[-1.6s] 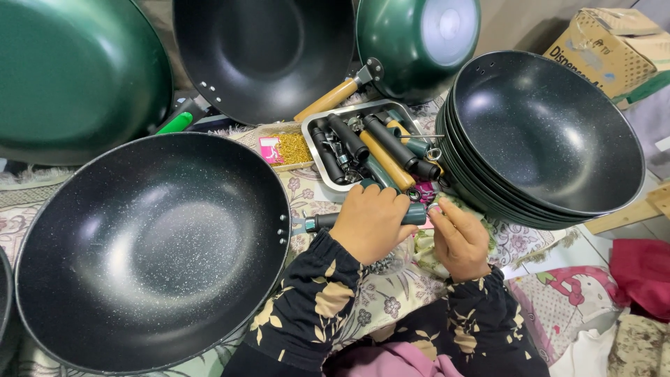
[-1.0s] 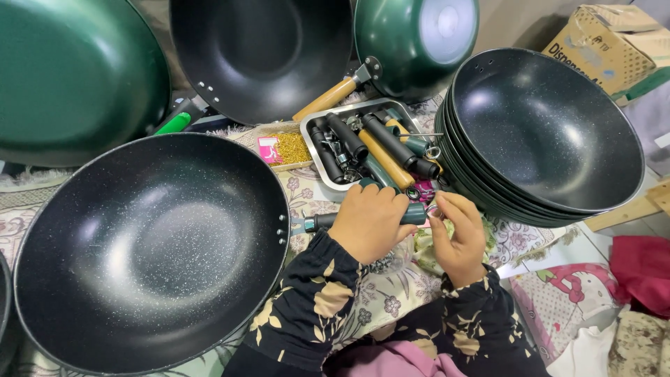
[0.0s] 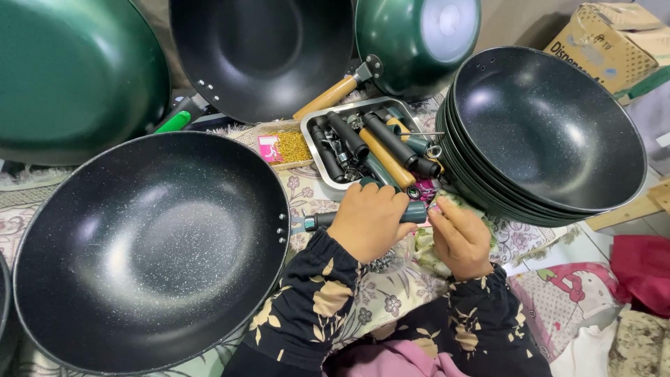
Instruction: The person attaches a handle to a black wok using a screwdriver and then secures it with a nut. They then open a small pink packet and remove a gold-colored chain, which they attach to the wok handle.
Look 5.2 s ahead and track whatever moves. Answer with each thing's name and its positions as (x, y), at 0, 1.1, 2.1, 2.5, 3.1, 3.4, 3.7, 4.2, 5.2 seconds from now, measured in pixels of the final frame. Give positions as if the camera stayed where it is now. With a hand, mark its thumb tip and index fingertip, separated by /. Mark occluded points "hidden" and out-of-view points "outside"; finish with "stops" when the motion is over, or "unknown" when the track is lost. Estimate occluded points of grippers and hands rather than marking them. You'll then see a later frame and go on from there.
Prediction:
right hand: (433, 216)/(429, 212) (428, 216)/(431, 210) (435, 213)/(432, 201) (431, 212)/(431, 194) (426, 221)/(430, 208) (429, 213)/(436, 194) (429, 208)/(429, 197) (430, 210)/(433, 195) (426, 217)/(426, 203)

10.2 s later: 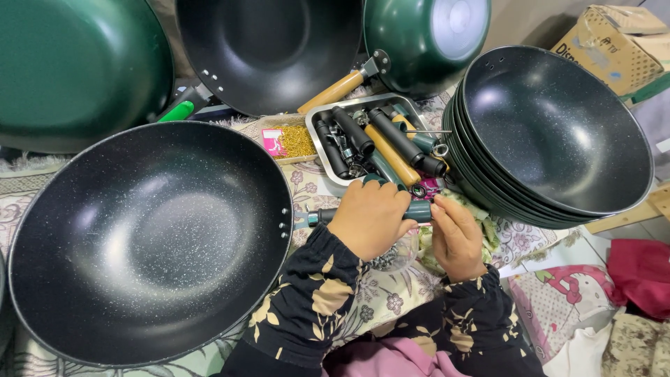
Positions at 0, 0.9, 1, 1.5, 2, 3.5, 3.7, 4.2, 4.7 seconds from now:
black speckled wok with black and green handle: (153, 244) (152, 243) (152, 243) (150, 243) (151, 241) (169, 231) (174, 223) (190, 228) (184, 227)
silver ring-head bolt: (434, 208) (436, 213) (436, 213) (436, 214) (436, 214) (437, 213) (438, 212) (446, 206) (438, 179)
left hand: (411, 219)/(399, 201) (409, 217)/(398, 201) (408, 217)/(398, 200) (402, 234)/(395, 200) (403, 228)/(397, 199) (368, 264)/(366, 218) (318, 274)/(301, 235) (321, 279)/(306, 241) (326, 262)/(309, 226)
right hand: (433, 216)/(431, 205) (436, 217)/(433, 202) (436, 217)/(434, 201) (434, 217)/(433, 199) (435, 215)/(433, 202) (435, 217)/(440, 200) (436, 216)/(442, 200) (444, 205)/(451, 196) (435, 172)/(437, 172)

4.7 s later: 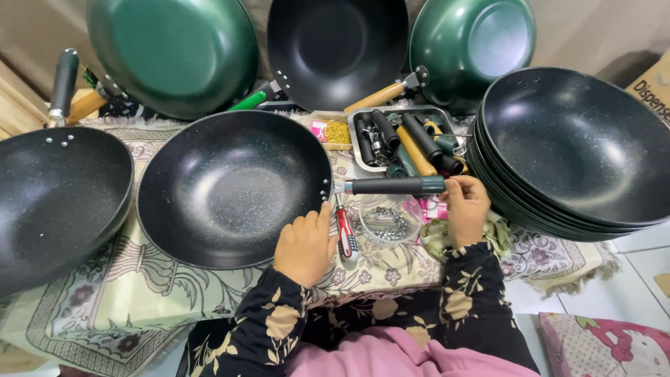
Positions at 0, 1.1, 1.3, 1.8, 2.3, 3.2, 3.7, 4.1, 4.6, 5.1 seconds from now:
left hand: (337, 235)/(327, 201) (331, 232)/(326, 200) (346, 237)/(344, 209) (388, 233)/(398, 216) (376, 216)/(378, 200) (377, 220)/(360, 177) (377, 218)/(371, 183) (379, 216)/(372, 182) (371, 214)/(371, 186) (347, 232)/(359, 221)
right hand: (451, 179)/(452, 179) (471, 194)/(453, 179) (464, 198)/(445, 179) (447, 197)/(438, 190) (453, 197)/(446, 193) (349, 143)/(344, 141) (340, 124)/(342, 122) (339, 124)/(340, 124) (342, 116)/(340, 118) (346, 115)/(345, 115)

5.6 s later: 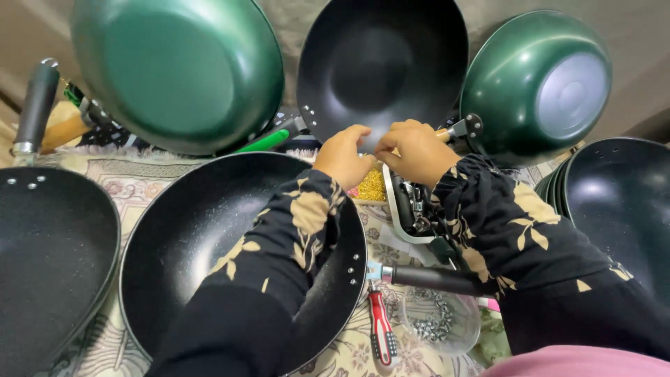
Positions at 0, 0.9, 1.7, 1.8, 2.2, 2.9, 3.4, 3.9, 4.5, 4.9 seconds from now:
small gold-colored chain: (374, 155) (388, 154) (435, 261) (442, 299) outside outside outside (528, 312) (540, 318) (549, 323)
left hand: (370, 162)/(368, 133) (374, 167)/(377, 159) (403, 281)/(411, 253) (431, 326)/(433, 284) outside outside outside/(505, 367) outside/(504, 371) (301, 364)/(312, 333) (316, 365)/(320, 335)
right hand: (382, 157)/(385, 155) (407, 142)/(407, 141) (464, 256)/(459, 253) (462, 304)/(459, 297) outside outside outside/(506, 367) (529, 321)/(530, 315) (509, 302)/(510, 300) (514, 304)/(518, 299)

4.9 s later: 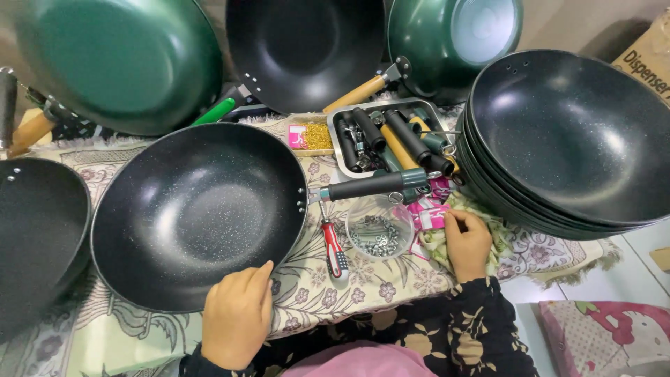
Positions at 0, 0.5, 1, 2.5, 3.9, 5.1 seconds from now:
small pink and white packet: (433, 218) (450, 225) (386, 302) (346, 317) (345, 330) (314, 319)
small gold-colored chain: (461, 220) (468, 222) (397, 298) (350, 303) (344, 313) (340, 310)
left hand: (268, 288)/(268, 263) (336, 288)/(338, 264) (375, 307)/(387, 288) (345, 308)/(352, 290) (344, 328)/(343, 304) (306, 314)/(309, 309)
right hand: (448, 218)/(452, 214) (470, 232)/(473, 226) (397, 306)/(396, 298) (357, 311)/(352, 301) (355, 323)/(343, 312) (353, 311)/(347, 308)

